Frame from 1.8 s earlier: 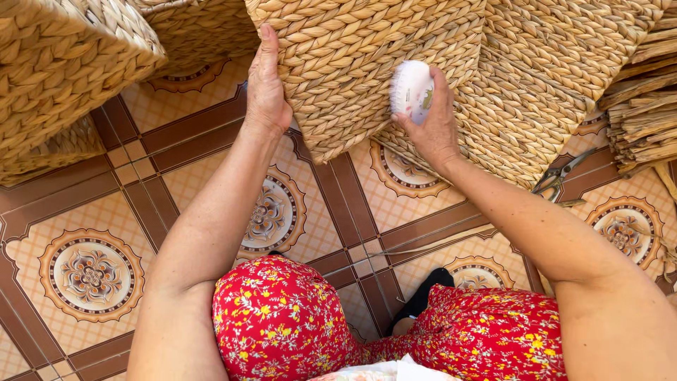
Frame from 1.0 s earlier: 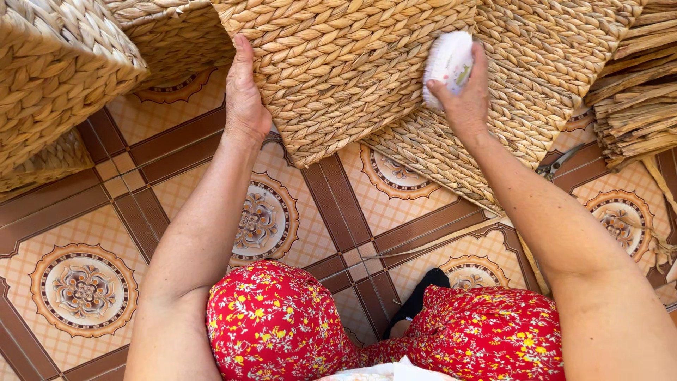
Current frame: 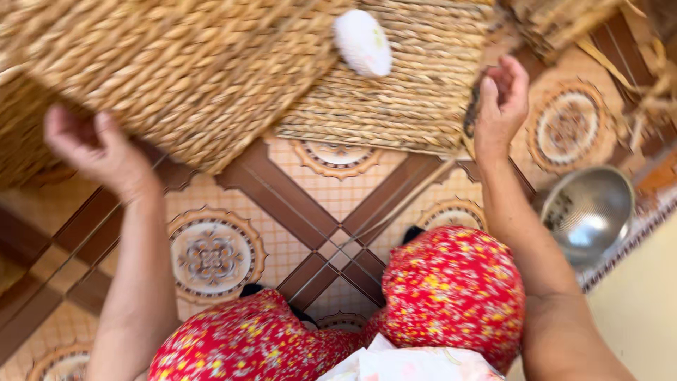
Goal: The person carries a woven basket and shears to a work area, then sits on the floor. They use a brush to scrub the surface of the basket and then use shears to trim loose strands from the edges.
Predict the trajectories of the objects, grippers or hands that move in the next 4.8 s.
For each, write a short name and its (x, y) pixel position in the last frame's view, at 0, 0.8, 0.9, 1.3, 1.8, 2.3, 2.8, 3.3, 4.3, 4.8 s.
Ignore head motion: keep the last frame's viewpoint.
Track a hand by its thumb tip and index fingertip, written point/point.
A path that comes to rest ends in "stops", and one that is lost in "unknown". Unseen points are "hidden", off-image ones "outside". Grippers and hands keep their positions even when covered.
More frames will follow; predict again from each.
large woven basket: (190, 64) (190, 64) (190, 64) (190, 64) (173, 84) (132, 71) (118, 74) (85, 25) outside outside
metal shears: (473, 111) (487, 91) (485, 91) (540, 123) (409, 36) outside (409, 84) (413, 85) (421, 86) (421, 86)
left hand: (104, 117)/(65, 108) (168, 114)/(166, 107) (178, 117)/(178, 111) (106, 109)/(114, 109) (97, 135)/(134, 147) (78, 140)/(116, 153) (73, 137)/(110, 149) (51, 154)/(87, 156) outside outside/(4, 331)
right hand: (486, 86)/(500, 69) (469, 105)/(494, 89) (473, 102)/(497, 87) (526, 113)/(528, 111) (410, 55)/(415, 18) outside (420, 87)/(425, 69) outside outside outside

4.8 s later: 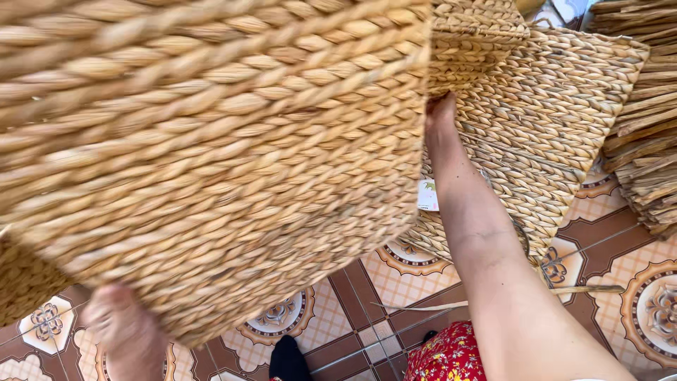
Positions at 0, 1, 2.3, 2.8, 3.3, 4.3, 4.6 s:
large woven basket: (222, 148) (344, 172) (302, 248) (276, 275) (251, 292) (235, 292) (235, 292)
metal shears: (516, 231) (516, 231) hidden hidden hidden (287, 304) (271, 306)
left hand: (119, 288)/(138, 299) (237, 237)/(260, 228) (163, 262)/(204, 234) (147, 266)/(187, 244) (141, 271)/(173, 254) (147, 278)/(173, 265) (147, 279)/(172, 261)
right hand: (446, 85)/(424, 79) (514, 76)/(483, 64) (501, 190)/(496, 176) (502, 230)/(516, 219) unknown

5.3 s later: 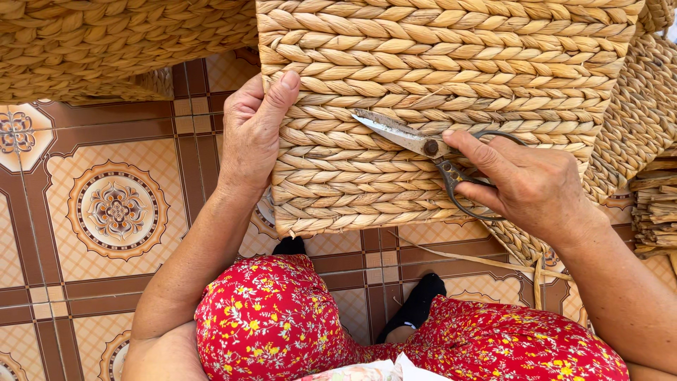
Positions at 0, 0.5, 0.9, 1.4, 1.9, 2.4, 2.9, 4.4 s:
large woven basket: (439, 111) (434, 118) (428, 126) (430, 126) (422, 120) (426, 98) (417, 82) (414, 69)
metal shears: (436, 149) (507, 130) (486, 201) (485, 191) (476, 188) (471, 192) (516, 47) (672, 82)
left hand: (288, 78)/(306, 77) (280, 74)/(297, 78) (275, 68)/(288, 90) (274, 69)/(290, 81) (277, 69)/(294, 75) (278, 72)/(294, 73) (283, 78)/(297, 75) (280, 82)/(291, 78)
right hand: (458, 187)/(451, 131) (490, 192)/(519, 122) (505, 237)/(502, 184) (505, 222)/(501, 177) (499, 215)/(490, 176) (490, 219)/(489, 174) (507, 98)/(541, 38) (622, 96)/(654, 84)

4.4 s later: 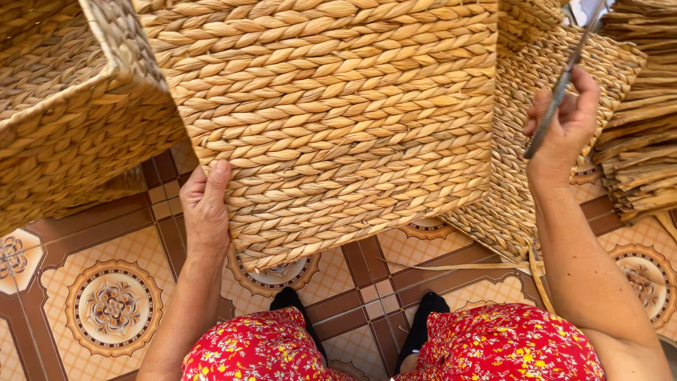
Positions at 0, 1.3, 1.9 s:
large woven basket: (338, 122) (320, 124) (316, 127)
metal shears: (566, 76) (505, 174) (499, 168)
right hand: (531, 97)/(555, 80) (449, 177)/(452, 153) (494, 171)/(509, 162)

